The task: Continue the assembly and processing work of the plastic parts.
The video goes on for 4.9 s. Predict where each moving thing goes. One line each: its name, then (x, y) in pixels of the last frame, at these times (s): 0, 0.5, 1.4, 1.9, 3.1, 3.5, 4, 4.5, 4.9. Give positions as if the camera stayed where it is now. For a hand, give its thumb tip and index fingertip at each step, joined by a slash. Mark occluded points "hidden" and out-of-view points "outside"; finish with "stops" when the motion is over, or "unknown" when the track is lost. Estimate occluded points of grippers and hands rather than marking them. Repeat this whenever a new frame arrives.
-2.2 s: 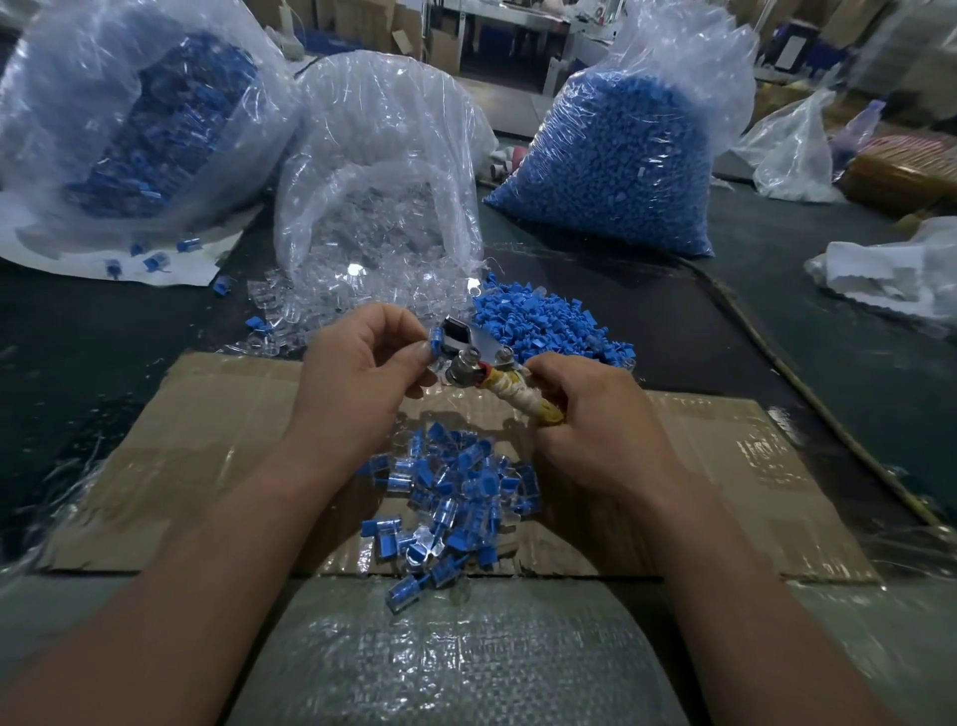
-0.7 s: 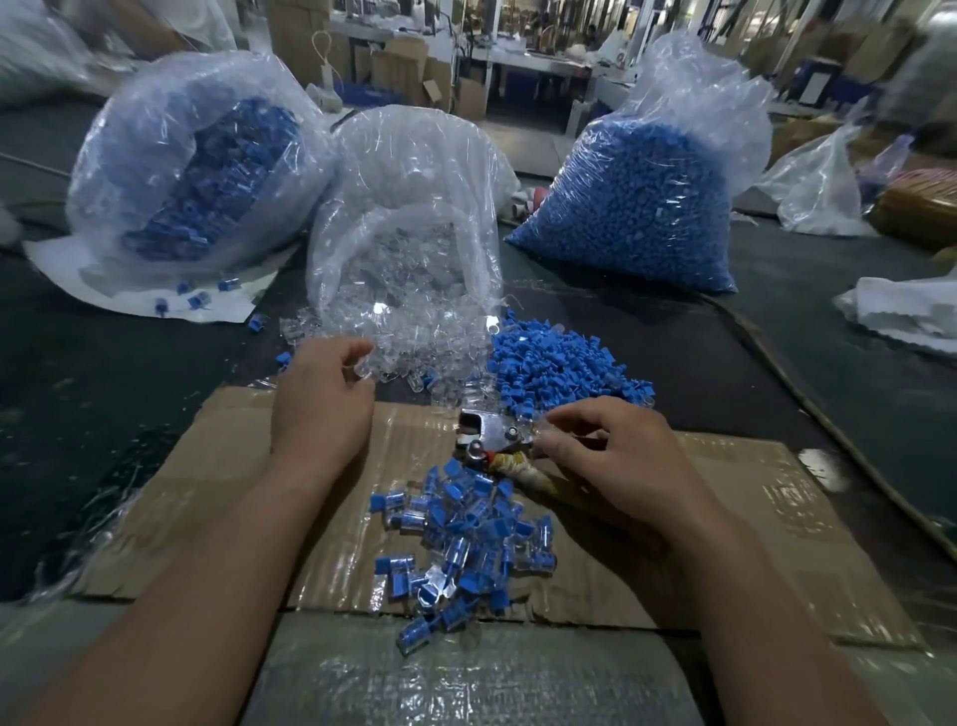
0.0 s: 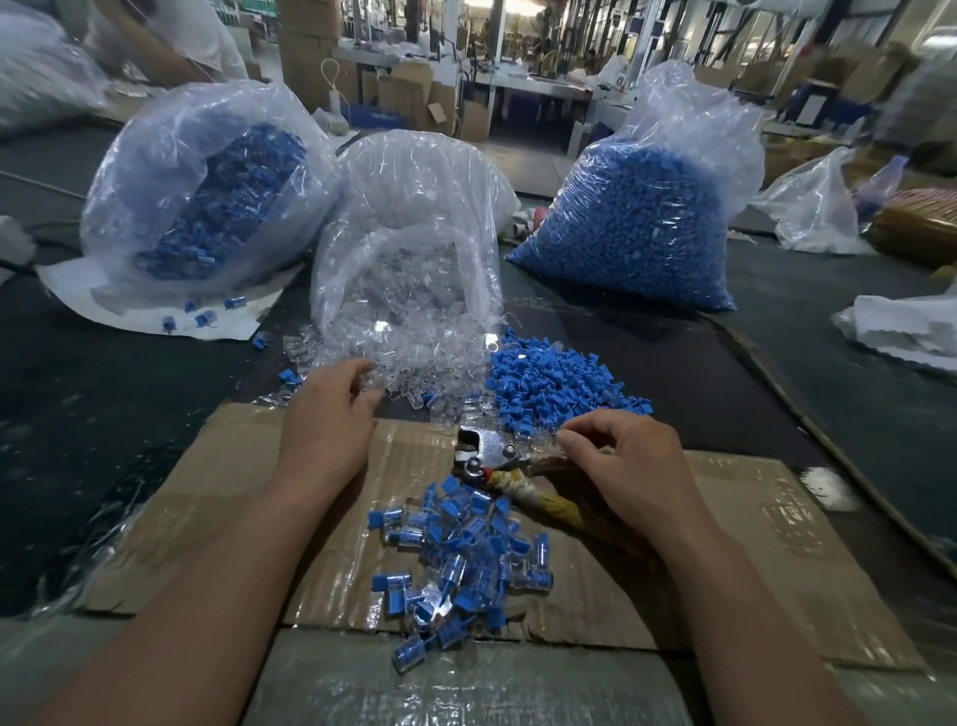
clear plastic housing: hidden (422, 412) (440, 408) (450, 408) (463, 417) (470, 415) (478, 432) (473, 437) (477, 441)
small blue plastic insert: hidden hidden hidden hidden (575, 390) (475, 419) (481, 429) (476, 435) (482, 441)
left hand: (374, 378)/(369, 350) (416, 410)/(415, 414) (431, 412)/(438, 400) (441, 418)/(448, 403) (455, 429)/(462, 416) (467, 423)/(465, 419) (477, 440)/(480, 429) (467, 439)/(474, 440) (475, 453)/(477, 441)
right hand: (555, 427)/(552, 425) (574, 419)/(568, 417) (579, 402)/(565, 399) (566, 396)/(561, 395) (573, 384)/(570, 371) (475, 419)/(480, 416) (469, 432)/(472, 428) (460, 456)/(460, 416) (472, 455)/(470, 416)

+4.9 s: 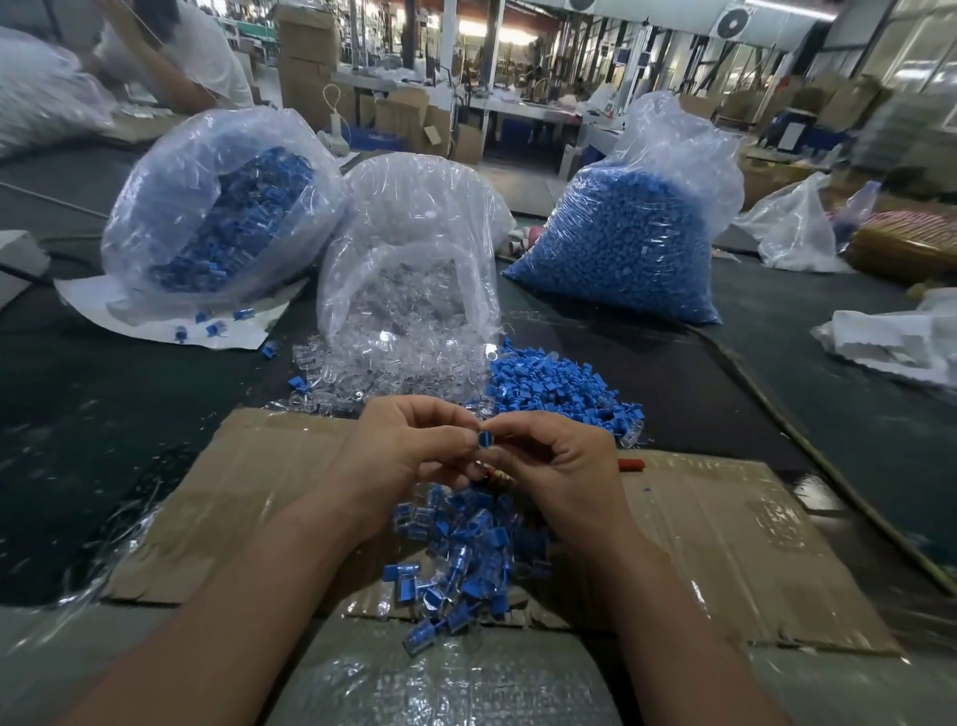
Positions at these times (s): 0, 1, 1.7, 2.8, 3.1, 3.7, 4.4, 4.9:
metal pliers with yellow-wrapped and red handles: (544, 485) (526, 477) (512, 454) (516, 436) (514, 432) (511, 435) (522, 471) (525, 477)
clear plastic housing: (481, 439) (464, 427) (449, 415) (458, 409) (453, 406) (452, 407) (487, 479) (488, 486)
small blue plastic insert: (486, 439) (468, 422) (452, 411) (460, 406) (453, 403) (452, 402) (474, 444) (491, 477)
left hand: (480, 450)/(482, 439) (459, 432)/(460, 424) (442, 424)/(446, 413) (450, 412)/(459, 407) (448, 406)/(456, 404) (441, 405)/(451, 401) (483, 483)/(483, 479) (386, 396)/(393, 355)
right hand: (476, 454)/(475, 416) (529, 528)/(523, 449) (529, 481)/(520, 434) (526, 474)/(512, 423) (521, 478)/(507, 432) (519, 464)/(509, 407) (508, 515)/(515, 437) (513, 500)/(522, 435)

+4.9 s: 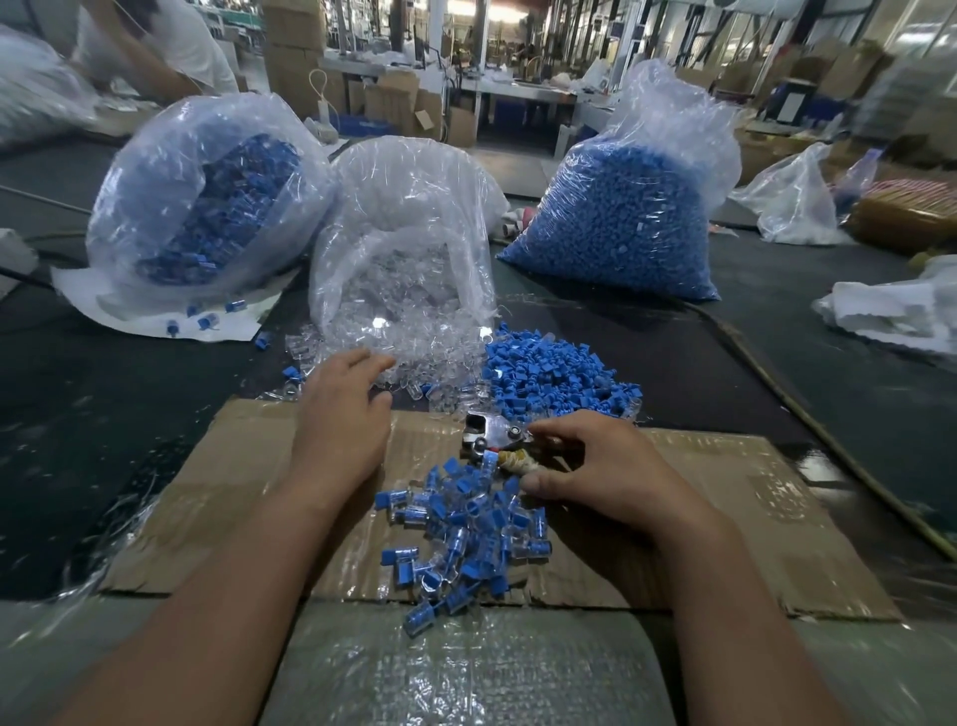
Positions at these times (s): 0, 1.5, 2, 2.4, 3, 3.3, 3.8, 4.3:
clear plastic housing: hidden (453, 401) (460, 407) (463, 400) (470, 396) stops
left hand: (382, 382)/(387, 340) (444, 404)/(458, 385) (459, 421)/(462, 392) (456, 412)/(462, 387) (458, 410)/(466, 396) stops
right hand: (513, 480)/(521, 416) (601, 372)/(593, 375) (591, 399)/(573, 387) (579, 393)/(570, 378) (586, 375)/(578, 358) (604, 381)/(590, 363) (614, 412)/(602, 387) (602, 378)/(596, 366)

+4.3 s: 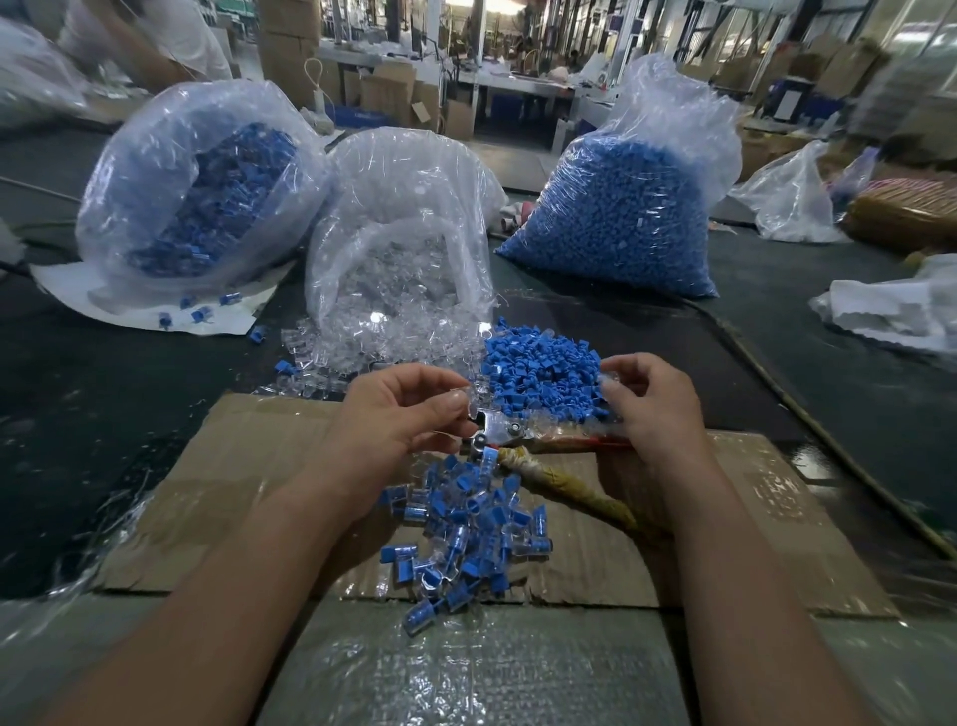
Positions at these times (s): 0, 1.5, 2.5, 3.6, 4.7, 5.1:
small blue plastic insert: hidden hidden (540, 401) (521, 386) (484, 396) (479, 403)
left hand: (460, 406)/(468, 391) (464, 410)/(472, 395) (468, 408)/(475, 391) (470, 404)/(480, 390) (469, 402)/(488, 392) (472, 399)/(469, 397)
right hand: (604, 374)/(597, 363) (592, 397)/(573, 389) (535, 376)/(527, 387) (509, 391)/(508, 379) (482, 401)/(487, 397) (480, 411)/(469, 382)

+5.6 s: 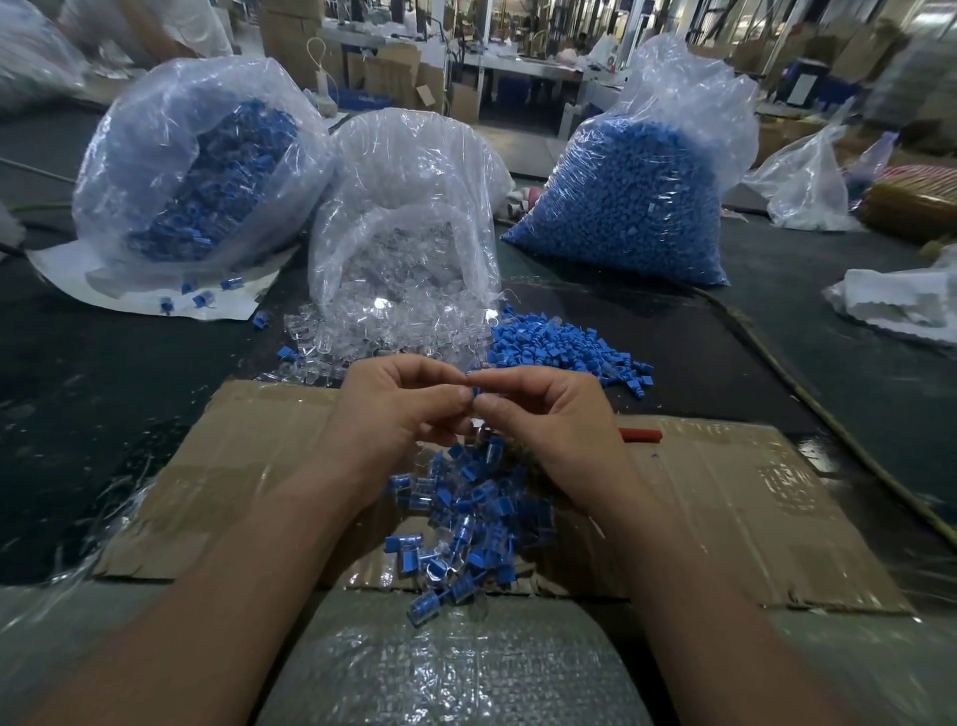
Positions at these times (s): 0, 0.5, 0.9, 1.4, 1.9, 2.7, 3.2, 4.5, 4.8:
metal pliers with yellow-wrapped and red handles: (541, 452) (541, 452) (541, 452) (535, 447) (529, 425) (507, 389) (507, 390) (519, 436) (521, 440)
clear plastic housing: (473, 394) (480, 396) (480, 403) (453, 382) (451, 379) (444, 365) (442, 364) hidden hidden
small blue plastic insert: (476, 392) (485, 394) (485, 403) (456, 376) (452, 375) (444, 361) (442, 360) hidden hidden
left hand: (471, 396)/(468, 391) (470, 406)/(477, 394) (479, 412)/(479, 405) (448, 385)/(449, 378) (442, 385)/(445, 379) (437, 368)/(440, 361) (440, 365)/(444, 366) (417, 378)/(420, 382) (401, 385)/(413, 343)
right hand: (467, 405)/(458, 374) (476, 408)/(482, 351) (467, 422)/(467, 364) (547, 496)/(545, 416) (555, 463)/(550, 441) (529, 438)/(527, 403) (529, 440)/(513, 411) (504, 484)/(515, 395) (506, 483)/(514, 399)

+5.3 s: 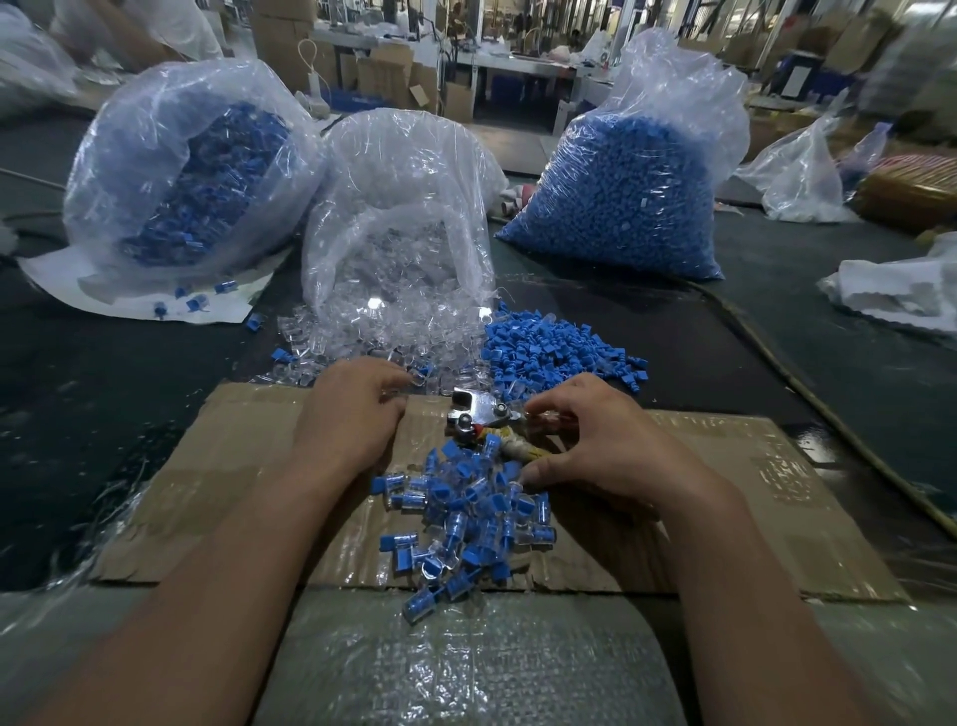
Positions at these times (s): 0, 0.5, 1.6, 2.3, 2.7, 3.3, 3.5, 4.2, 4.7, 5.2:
clear plastic housing: hidden (399, 395) (439, 376) (445, 374) (460, 383) (472, 389) (474, 392) (474, 394) (479, 403) (477, 406)
small blue plastic insert: hidden hidden hidden (576, 374) (482, 387) (484, 391) (486, 392) (480, 394) (485, 403) (481, 406)
left hand: (402, 385)/(406, 361) (398, 389)/(403, 370) (434, 378)/(434, 367) (435, 373)/(437, 373) (461, 389)/(459, 374) (474, 398)/(477, 383) (478, 401)/(481, 386) (471, 399)/(475, 393) (478, 412)/(483, 405) (480, 413)/(478, 404)
right hand: (508, 472)/(513, 397) (523, 435)/(526, 394) (588, 393)/(583, 387) (579, 367)/(578, 366) (482, 393)/(491, 403) (480, 397)/(492, 405) (481, 397)/(494, 405) (461, 417)/(455, 364) (470, 419)/(467, 371) (468, 420)/(465, 374)

